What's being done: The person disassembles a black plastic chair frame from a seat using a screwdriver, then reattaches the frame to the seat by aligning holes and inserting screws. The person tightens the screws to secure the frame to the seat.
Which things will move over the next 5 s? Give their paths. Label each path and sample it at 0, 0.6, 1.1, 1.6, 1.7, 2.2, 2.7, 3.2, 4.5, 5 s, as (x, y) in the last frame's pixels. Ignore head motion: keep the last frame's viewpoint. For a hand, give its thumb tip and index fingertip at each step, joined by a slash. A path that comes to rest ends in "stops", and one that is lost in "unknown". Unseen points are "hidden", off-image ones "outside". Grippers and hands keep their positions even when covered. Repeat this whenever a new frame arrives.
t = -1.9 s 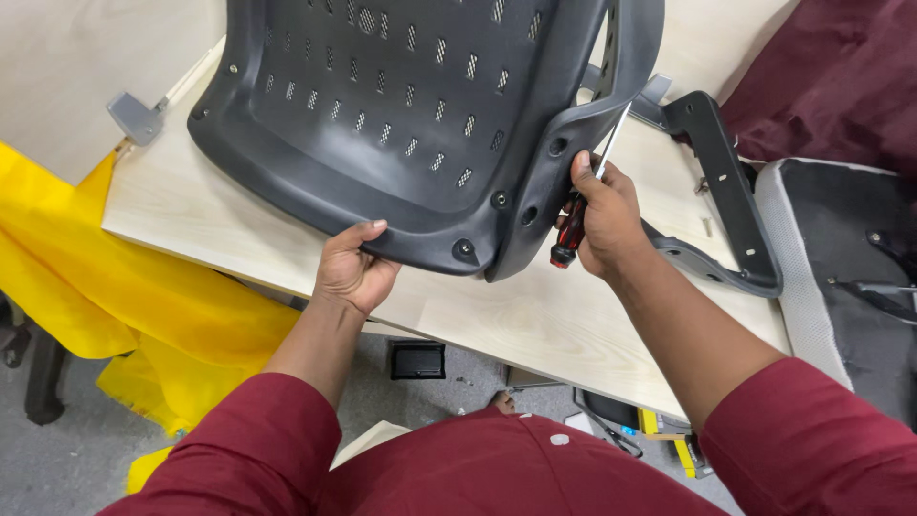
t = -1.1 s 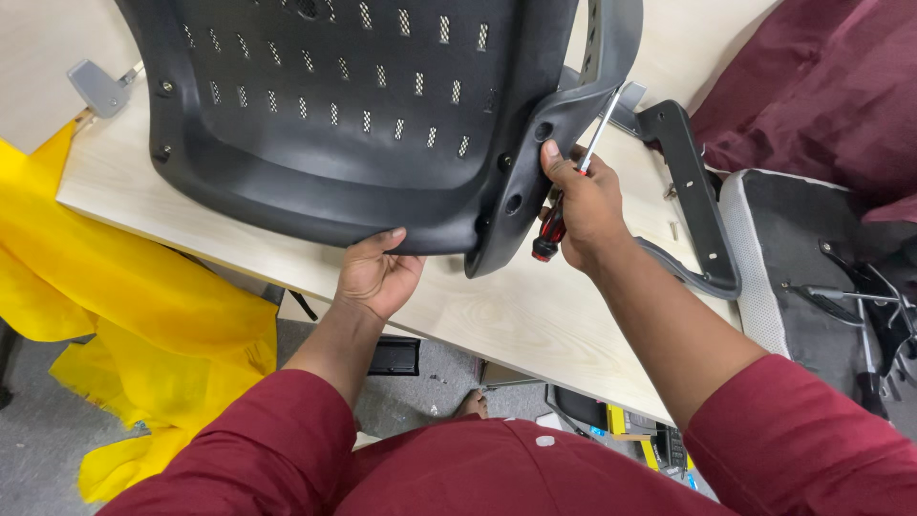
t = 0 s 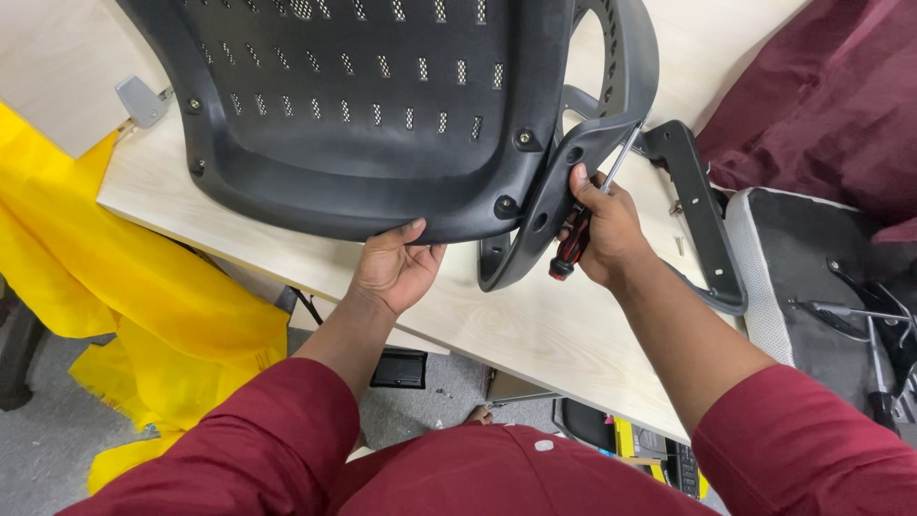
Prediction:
black perforated chair backrest: (351, 83) (341, 92) (321, 98) (310, 90) (307, 90) (297, 93) (294, 81) (292, 69) outside outside
black plastic armrest frame: (595, 129) (562, 128) (559, 117) (553, 106) (552, 104) (552, 88) (550, 85) (547, 88) (552, 100) (544, 93)
red and black screwdriver: (582, 224) (558, 232) (562, 228) (567, 220) (567, 219) (575, 203) (578, 201) (579, 203) (582, 190) (576, 185)
left hand: (425, 222)/(416, 196) (425, 220)/(418, 193) (423, 223)/(414, 196) (425, 227)/(414, 202) (426, 229)/(414, 203) (435, 224)/(428, 204) (436, 220)/(433, 206) (425, 205)/(455, 209) (516, 73)/(540, 27) (520, 71)/(528, 23)
right hand: (579, 162)/(563, 181) (535, 166)/(536, 187) (530, 148)/(543, 177) (524, 146)/(542, 169) (525, 144)/(540, 168) (531, 123)/(541, 156) (526, 122)/(548, 157) (527, 126)/(552, 159) (532, 110)/(559, 146) (525, 108)/(554, 143)

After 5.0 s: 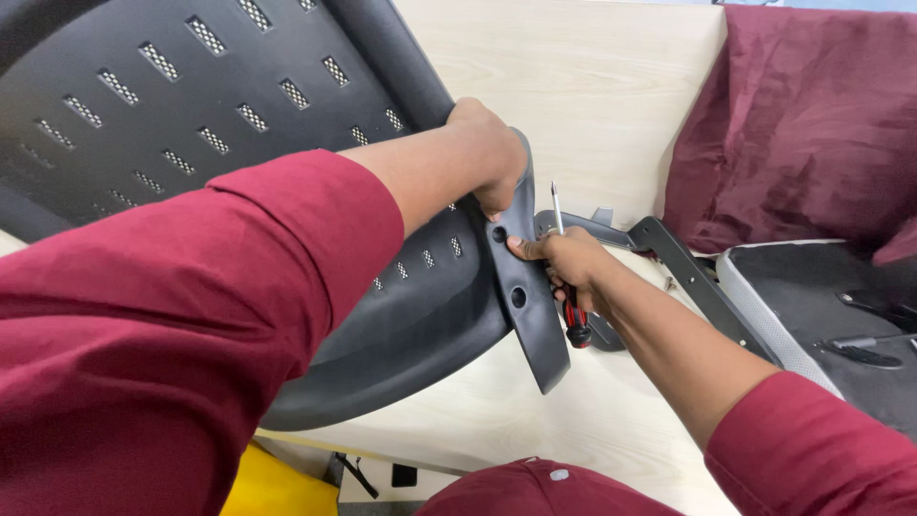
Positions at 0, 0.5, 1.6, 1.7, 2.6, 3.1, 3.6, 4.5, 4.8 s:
black perforated chair backrest: (244, 143) (239, 143) (257, 122) (260, 119) (323, 376) (323, 460) (324, 492) (348, 499) (335, 502)
black plastic armrest frame: (519, 229) (520, 229) (516, 230) (517, 232) (503, 290) (503, 320) (487, 340) (475, 327) (467, 330)
red and black screwdriver: (570, 294) (572, 290) (570, 284) (572, 285) (558, 274) (554, 291) (479, 275) (592, 422) (575, 423)
left hand: (494, 220)/(491, 183) (491, 225)/(480, 177) (497, 224)/(489, 177) (500, 224)/(489, 177) (466, 265)/(432, 230) (457, 301)/(425, 286) (447, 317)/(404, 297) (427, 320)/(380, 319) (419, 326)/(371, 328)
right hand: (507, 244)/(539, 264) (508, 245)/(536, 260) (506, 243)/(530, 255) (507, 244)/(532, 255) (486, 284)/(506, 268) (479, 323)/(499, 277) (467, 347)/(493, 299) (541, 398)/(605, 378) (533, 380)/(581, 371)

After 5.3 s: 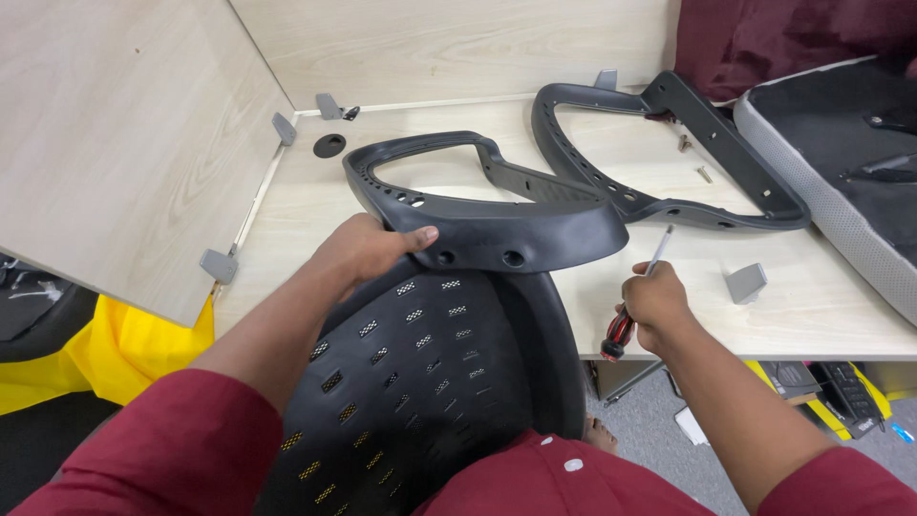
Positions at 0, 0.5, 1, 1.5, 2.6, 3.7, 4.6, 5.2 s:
black perforated chair backrest: (408, 387) (417, 392) (418, 378) (435, 369) (431, 372) (429, 380) (427, 395) (381, 401)
black plastic armrest frame: (487, 226) (493, 233) (499, 239) (501, 237) (499, 234) (501, 243) (494, 248) (470, 230)
red and black screwdriver: (630, 312) (628, 294) (625, 276) stops
metal screw: (683, 142) (683, 142) (683, 142) hidden hidden (641, 173) (607, 153) (448, 270)
left hand: (434, 236)/(397, 248) (441, 241)/(401, 258) (449, 242)/(406, 265) (450, 245)/(409, 266) (447, 243)/(405, 264) (450, 254)/(409, 272) (439, 259)/(402, 276) (437, 242)/(390, 246)
right hand: (628, 287)/(636, 270) (603, 272)/(614, 238) (650, 190)/(654, 185) (664, 184)/(688, 154) (674, 177)/(684, 175) (650, 176)/(648, 150) (594, 157)/(596, 153) (452, 279)/(452, 272)

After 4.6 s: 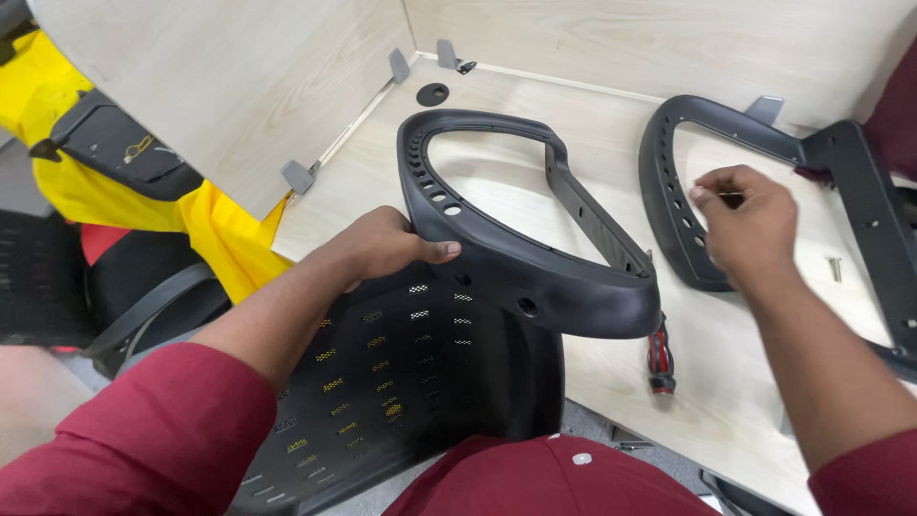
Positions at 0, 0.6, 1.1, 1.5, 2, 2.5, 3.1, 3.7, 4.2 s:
black perforated chair backrest: (394, 380) (361, 363) (352, 358) (362, 359) (354, 350) (341, 333) (385, 365) (388, 337) (386, 218)
black plastic armrest frame: (523, 261) (500, 235) (501, 241) (500, 241) (502, 241) (511, 205) (548, 240) (567, 160) outside
metal screw: (716, 193) (453, 271) (460, 272) (463, 267) (449, 254) (438, 205) (480, 242) (495, 168) outside
left hand: (453, 255)/(423, 255) (457, 237)/(423, 221) (454, 248)/(427, 229) (451, 244)/(426, 228) (433, 224)/(413, 211) (418, 178)/(411, 169) (468, 216)/(448, 204) (474, 139)/(438, 137) outside
right hand: (695, 193)/(701, 189) (458, 281)/(463, 272) (473, 285)/(477, 281) (582, 393)/(590, 385) (511, 341)/(537, 337) (493, 318)/(526, 304) (583, 322)/(619, 324) (636, 236)/(627, 220) outside/(731, 51)

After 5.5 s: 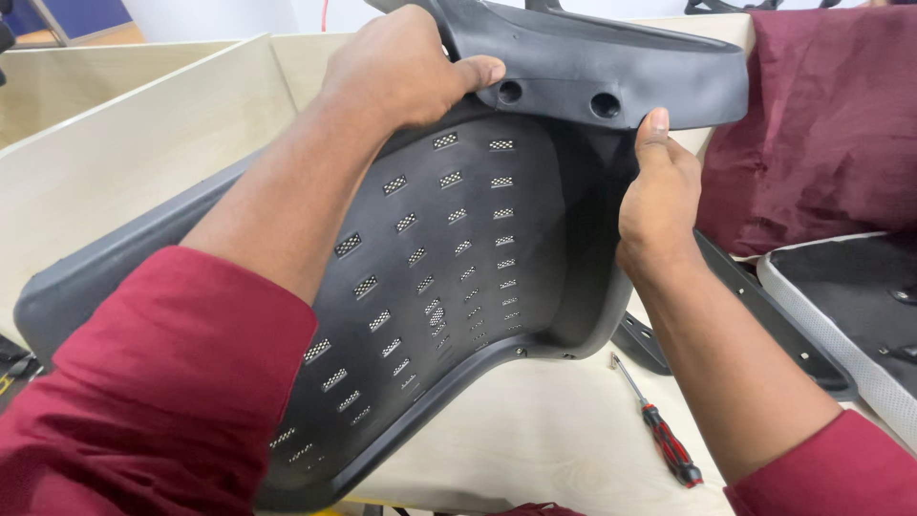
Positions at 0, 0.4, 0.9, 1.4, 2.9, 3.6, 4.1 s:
black perforated chair backrest: (394, 280) (391, 273) (403, 260) (411, 259) (406, 266) stops
black plastic armrest frame: (573, 64) (550, 62) (547, 52) (556, 50) (551, 53) stops
left hand: (495, 75)/(429, 79) (494, 79)/(425, 83) (496, 82)/(427, 82) (487, 88)/(424, 80) (488, 105)/outside (498, 114)/outside (494, 110)/outside
right hand: (660, 108)/(617, 143) (646, 111)/(614, 134) (650, 103)/(617, 116) (643, 97)/(615, 147) (647, 105)/(610, 140) (639, 105)/(615, 115) (636, 100)/(600, 113)

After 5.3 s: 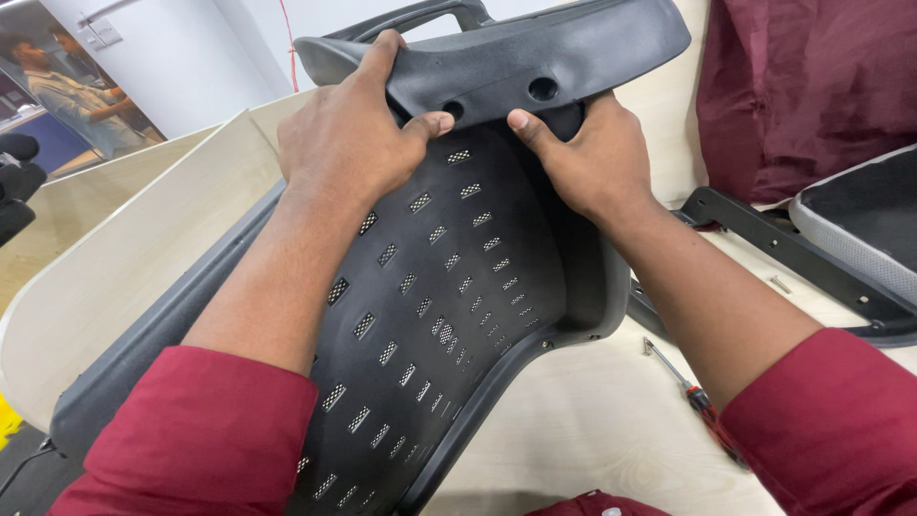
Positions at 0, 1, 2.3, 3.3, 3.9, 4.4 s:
black plastic armrest frame: (494, 60) (492, 68) (495, 66) (481, 49) (468, 55) (495, 57)
left hand: (450, 124)/(386, 35) (450, 125)/(395, 29) (455, 129)/(405, 43) (453, 129)/(406, 41) (450, 138)/(400, 43) (446, 144)/(401, 55)
right hand: (509, 118)/(560, 93) (515, 114)/(549, 110) (599, 112)/(600, 108) (474, 119)/(460, 115) (458, 116)/(451, 117) (462, 122)/(453, 127)

